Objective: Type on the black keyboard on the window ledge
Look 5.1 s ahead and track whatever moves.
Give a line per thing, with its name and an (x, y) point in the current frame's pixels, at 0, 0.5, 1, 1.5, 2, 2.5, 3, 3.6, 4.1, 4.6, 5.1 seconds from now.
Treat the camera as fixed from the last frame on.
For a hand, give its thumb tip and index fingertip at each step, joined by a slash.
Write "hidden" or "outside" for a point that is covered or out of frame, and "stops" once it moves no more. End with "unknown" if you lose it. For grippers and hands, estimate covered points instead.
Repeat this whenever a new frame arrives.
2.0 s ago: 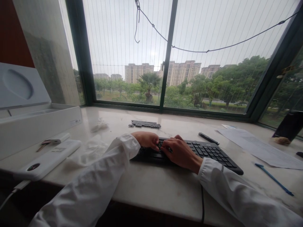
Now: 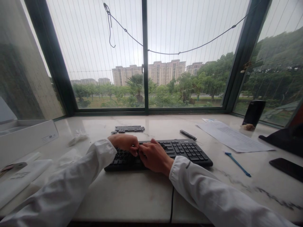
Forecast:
small black keycap: hidden hidden hidden hidden (134, 134) (130, 155) (132, 156) (133, 155) (134, 155) hidden hidden
left hand: (137, 156)/(129, 149) (136, 148)/(127, 145) (121, 131)/(123, 130) (126, 131)/(123, 134) (133, 135)/(133, 135) (129, 157)/(131, 153) (131, 157)/(134, 156) (133, 157)/(135, 155) (133, 157)/(133, 155) (133, 157)/(130, 153) (133, 158)/(130, 152)

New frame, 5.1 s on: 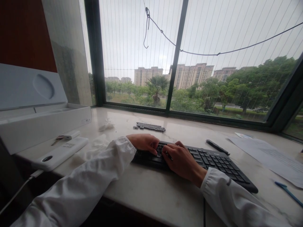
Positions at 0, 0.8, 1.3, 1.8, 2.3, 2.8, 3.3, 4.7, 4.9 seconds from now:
small black keycap: hidden hidden hidden hidden hidden hidden hidden (163, 130) (159, 140)
left hand: (157, 155)/(154, 149) (157, 154)/(157, 152) (157, 156)/(156, 148) (155, 156)/(155, 148) (155, 157)/(153, 147) (144, 131)/(141, 130) (140, 130)/(139, 128) (165, 129)/(159, 131) (162, 139)/(158, 140)
right hand: (164, 152)/(165, 156) (164, 152)/(165, 155) (164, 152)/(165, 155) (164, 152)/(165, 156) (163, 152)/(165, 156) (160, 157)/(156, 151) (162, 154)/(161, 149) (167, 146)/(169, 153) (166, 145)/(169, 153)

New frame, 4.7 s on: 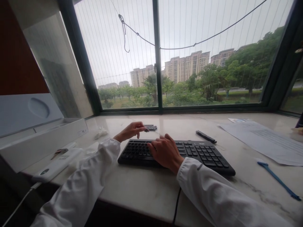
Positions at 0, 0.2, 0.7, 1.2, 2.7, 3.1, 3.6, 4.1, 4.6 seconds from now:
small black keycap: (146, 130) (143, 140) (145, 138) (150, 143) (149, 146) (140, 152) (138, 153) stops
left hand: (147, 128)/(144, 131) (144, 138)/(143, 139) (148, 137)/(147, 135) (149, 144)/(150, 141) (147, 146)/(149, 144) (139, 153)/(141, 150) (137, 154)/(139, 151) stops

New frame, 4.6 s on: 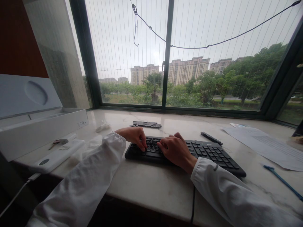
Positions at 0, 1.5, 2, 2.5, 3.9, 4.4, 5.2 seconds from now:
small black keycap: hidden hidden hidden hidden hidden (139, 128) (141, 149)
left hand: (146, 151)/(147, 148) (146, 152)/(143, 140) (146, 151)/(140, 140) (147, 137)/(137, 131) (140, 126)/(136, 126) (140, 130)/(137, 128) (143, 150)/(138, 148)
right hand: (158, 142)/(161, 148) (158, 144)/(162, 149) (158, 143)/(161, 149) (158, 143)/(162, 149) (151, 155)/(153, 151) (152, 153)/(154, 152) (154, 149)/(156, 153)

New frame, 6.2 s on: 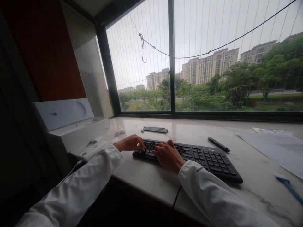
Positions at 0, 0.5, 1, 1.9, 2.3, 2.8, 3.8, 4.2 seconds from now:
left hand: (145, 152)/(146, 150) (144, 149)/(143, 152) (144, 149)/(143, 151) (143, 153)/(146, 151) (143, 155)/(147, 152) (142, 153)/(146, 149) (139, 153)/(145, 149) (134, 136)/(136, 134)

